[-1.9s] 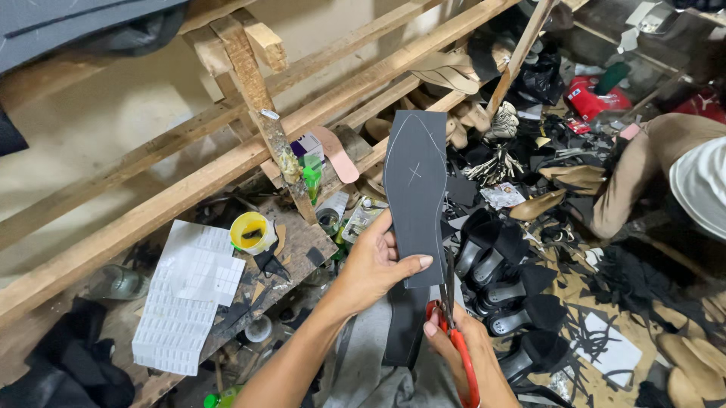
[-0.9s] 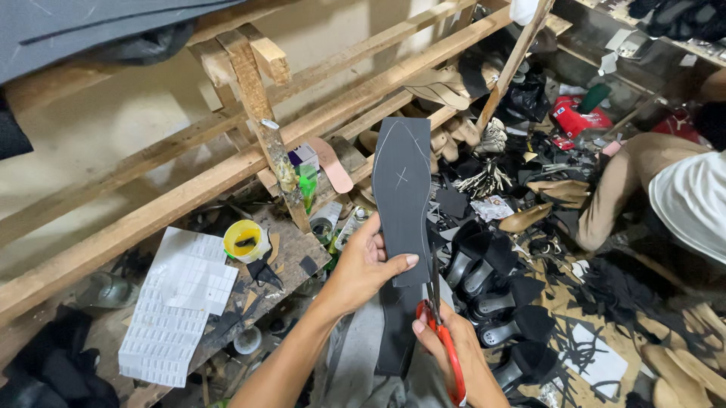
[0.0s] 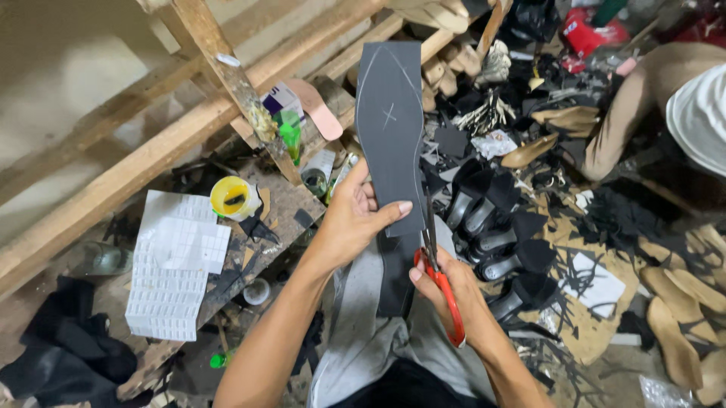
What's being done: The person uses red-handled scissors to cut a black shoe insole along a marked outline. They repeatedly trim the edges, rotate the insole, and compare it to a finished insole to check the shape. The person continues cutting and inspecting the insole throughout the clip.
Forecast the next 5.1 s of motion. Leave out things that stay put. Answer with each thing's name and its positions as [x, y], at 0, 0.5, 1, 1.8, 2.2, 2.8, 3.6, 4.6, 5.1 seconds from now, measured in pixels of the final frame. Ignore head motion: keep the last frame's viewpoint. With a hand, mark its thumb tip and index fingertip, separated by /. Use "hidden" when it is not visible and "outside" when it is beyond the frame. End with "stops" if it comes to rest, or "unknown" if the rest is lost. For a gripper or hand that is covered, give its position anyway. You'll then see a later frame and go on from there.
black insole with marked outline: [390, 137] [393, 136] [397, 140] [395, 142] [407, 159] [406, 175] [402, 195] [403, 214] [400, 217]
red-handled scissors: [432, 258] [434, 258] [435, 260] [439, 276] [439, 269] [442, 279] [451, 290] [458, 316] [449, 272]
left hand: [409, 208]/[401, 158] [410, 210]/[401, 156] [412, 214]/[404, 159] [413, 215]/[405, 165] [419, 232]/[414, 180] [412, 215]/[408, 184] [412, 215]/[407, 192] [414, 216]/[411, 204] [406, 214]/[398, 191]
right hand: [412, 271]/[419, 268] [415, 273]/[423, 271] [417, 275]/[425, 272] [424, 280]/[434, 301] [421, 272]/[426, 284] [422, 279]/[429, 291] [430, 276]/[430, 279] [432, 267]/[429, 275] [430, 268]/[427, 279]

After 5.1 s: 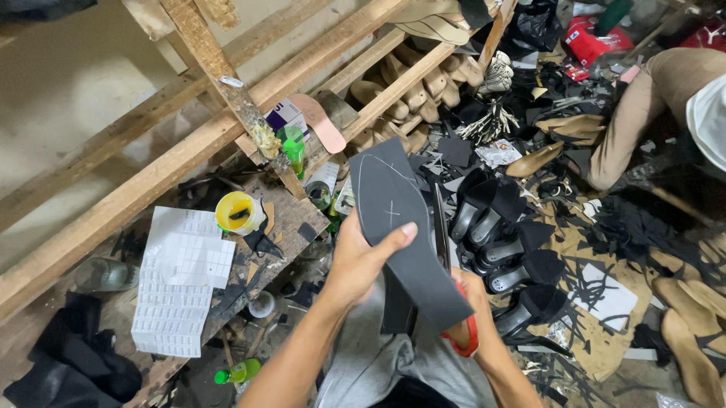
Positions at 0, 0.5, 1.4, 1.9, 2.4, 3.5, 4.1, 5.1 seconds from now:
black insole with marked outline: [404, 232] [399, 251] [397, 260] [394, 271] [390, 274] [386, 292] [375, 290] [365, 287]
red-handled scissors: [455, 286] [437, 279] [438, 278] [435, 275] [436, 279] [436, 271] stops
left hand: [410, 229]/[401, 206] [409, 228]/[407, 210] [409, 233]/[407, 211] [406, 226]/[407, 214] [404, 225]/[406, 215] [411, 247]/[415, 233] [409, 252]/[413, 243] [405, 252]/[413, 242]
right hand: [436, 282]/[433, 293] [422, 284]/[419, 280] [422, 281]/[433, 298] [419, 280]/[411, 271] [420, 280]/[431, 301] [420, 275]/[423, 287] [420, 271]/[429, 287] [420, 275]/[431, 285]

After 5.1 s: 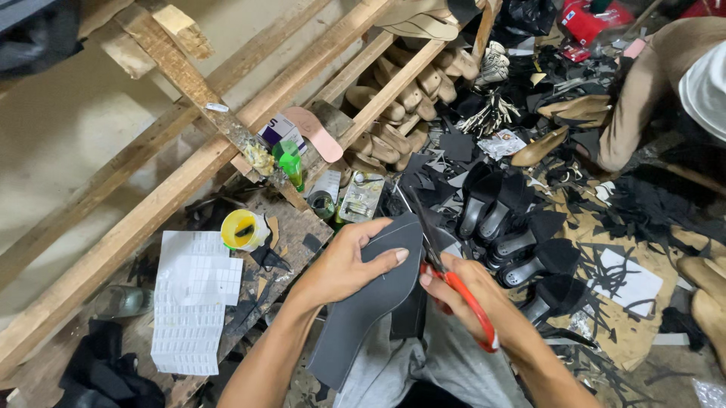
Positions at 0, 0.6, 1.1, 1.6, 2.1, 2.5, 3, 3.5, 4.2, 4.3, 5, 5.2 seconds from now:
black insole with marked outline: [369, 295] [361, 284] [363, 297] [347, 296] [343, 229] [332, 223] [332, 225] [336, 220] [334, 201] [333, 201] [337, 196] [340, 198]
red-handled scissors: [440, 270] [440, 279] [437, 271] [438, 277] [430, 276] [428, 269] [424, 267] [427, 271] [429, 277] [429, 277] [429, 282] [425, 277]
left hand: [405, 256]/[414, 245] [391, 239]/[395, 223] [403, 265]/[412, 252] [391, 269]/[404, 258] [388, 254]/[377, 230] [390, 233]/[389, 228] [390, 233]/[389, 229] [390, 234]/[390, 229] [389, 230]/[385, 221] [388, 230]/[384, 221] [380, 225]/[377, 215] [386, 227]/[383, 218]
right hand: [425, 278]/[437, 286] [427, 289]/[443, 298] [419, 279]/[432, 289] [425, 286]/[451, 303] [414, 280]/[423, 294] [410, 274]/[411, 276] [408, 275]/[413, 273] [409, 279]/[417, 286] [411, 283]/[425, 297] [411, 284]/[426, 299] [416, 289]/[432, 305] [414, 286]/[428, 301]

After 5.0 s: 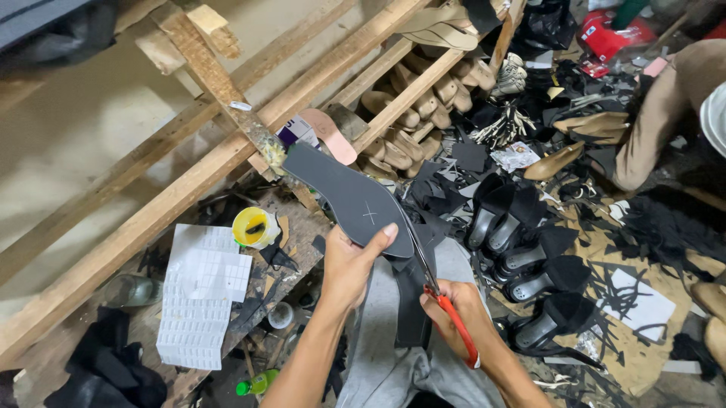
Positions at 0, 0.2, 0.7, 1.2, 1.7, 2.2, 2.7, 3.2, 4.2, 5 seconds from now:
black insole with marked outline: [349, 199] [353, 202] [364, 209] [369, 206] [375, 212] [357, 203] [411, 288] [400, 296] [401, 294] [344, 299]
red-handled scissors: [436, 291] [431, 287] [438, 289] [439, 286] [438, 290] [426, 363] [420, 380] stops
black pointed high-heeled shoe: [552, 320] [552, 320] [552, 320] [552, 320] [552, 320] [552, 320] [552, 320] [569, 307] [549, 321] [559, 305]
left hand: [391, 231]/[388, 220] [397, 233]/[394, 224] [407, 244]/[405, 232] [402, 239]/[398, 228] [407, 245]/[405, 234] [340, 220]/[331, 205] [398, 252]/[404, 248] [403, 257]/[405, 245] [393, 270]/[398, 258] [332, 252]/[341, 257]
right hand: [423, 298]/[439, 315] [421, 294]/[434, 311] [427, 293]/[440, 314] [422, 294]/[430, 305] [423, 294]/[433, 312] [443, 385]/[436, 345] [456, 321]/[452, 310] [526, 296]/[538, 295] [515, 357]/[544, 355] [567, 292]/[581, 278]

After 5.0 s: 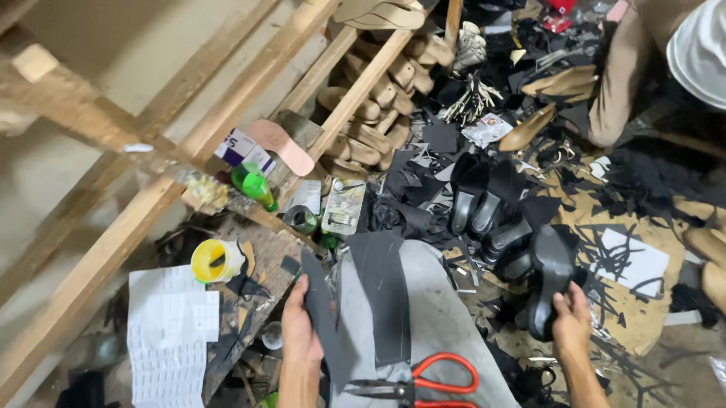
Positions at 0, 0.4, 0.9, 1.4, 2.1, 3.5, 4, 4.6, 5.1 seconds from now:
black insole with marked outline: [324, 317] [366, 320] [358, 315] [353, 305] [355, 315] [368, 273] [401, 287] [393, 288] [391, 289]
black pointed high-heeled shoe: [550, 281] [536, 292] [555, 294] stops
black pointed high-heeled shoe: [520, 261] [520, 261] [520, 261] [544, 247] [544, 254] [447, 278] [407, 307] [401, 311] [398, 312]
left hand: [304, 271]/[316, 273] [349, 281]/[353, 268] [349, 284]/[351, 279] [351, 281]/[350, 268] [343, 285]/[346, 275] [354, 266]/[353, 237] [352, 265]/[361, 240] [374, 269]/[374, 250] [372, 269]/[372, 251]
right hand: [553, 271]/[566, 253] [510, 282]/[528, 278] [559, 310]/[600, 325] [515, 240]/[548, 244] [529, 251]/[531, 249] [456, 282]/[432, 267] [421, 296]/[415, 285] [412, 299]/[407, 289] [409, 299]/[405, 290]

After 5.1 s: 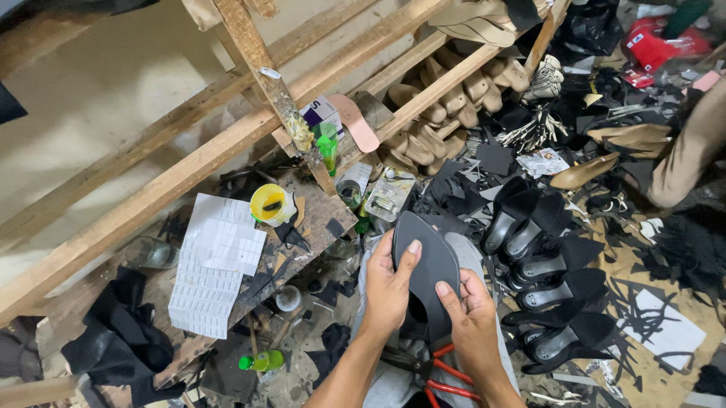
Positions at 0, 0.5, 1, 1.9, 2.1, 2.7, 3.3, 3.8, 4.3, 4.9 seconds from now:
black insole with marked outline: [428, 270] [420, 268] [421, 266] [408, 268] [405, 267] [407, 274] [407, 273] [402, 263] [404, 264] [393, 253]
black pointed high-heeled shoe: [423, 298] [422, 283] [424, 283] [417, 284] [416, 283] [417, 288] [415, 289] [410, 278] [411, 279] [403, 272]
left hand: [417, 243]/[420, 229] [400, 241]/[408, 226] [392, 235]/[406, 218] [375, 229]/[394, 211] [374, 231]/[390, 211] [380, 238]/[395, 203] [378, 232]/[381, 207] [375, 227]/[364, 204] [372, 231]/[368, 204] [348, 213]/[365, 193]
right hand: [441, 285]/[438, 277] [408, 302]/[453, 265] [419, 300]/[450, 258] [427, 300]/[431, 280] [425, 301]/[427, 281] [421, 312]/[425, 297] [428, 316]/[446, 273] [418, 313]/[431, 287] [414, 312]/[429, 291] [417, 314]/[424, 284]

